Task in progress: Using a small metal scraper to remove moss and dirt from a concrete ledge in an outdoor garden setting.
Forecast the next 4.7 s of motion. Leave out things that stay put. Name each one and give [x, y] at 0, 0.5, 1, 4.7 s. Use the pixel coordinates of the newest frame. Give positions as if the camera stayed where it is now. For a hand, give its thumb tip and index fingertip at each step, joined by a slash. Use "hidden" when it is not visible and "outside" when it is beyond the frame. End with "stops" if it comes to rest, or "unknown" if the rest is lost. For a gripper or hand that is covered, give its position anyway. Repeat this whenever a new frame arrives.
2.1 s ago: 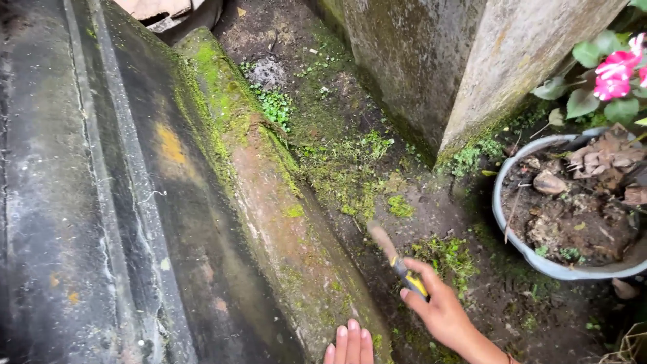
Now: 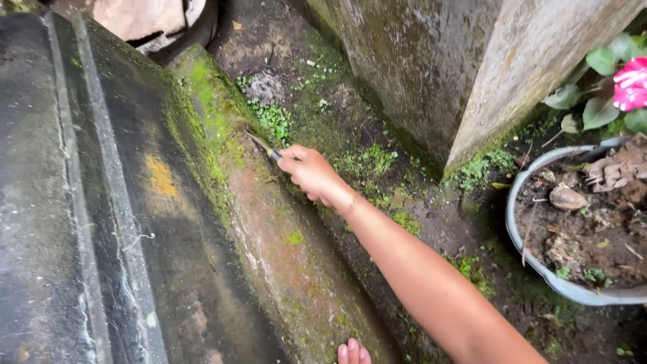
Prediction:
metal scraper with black and yellow handle: [272, 153] [276, 153] [334, 286] [429, 258]
right hand: [284, 163]/[283, 159] [287, 160]/[288, 158] [357, 336]/[346, 289] [432, 285]/[440, 262]

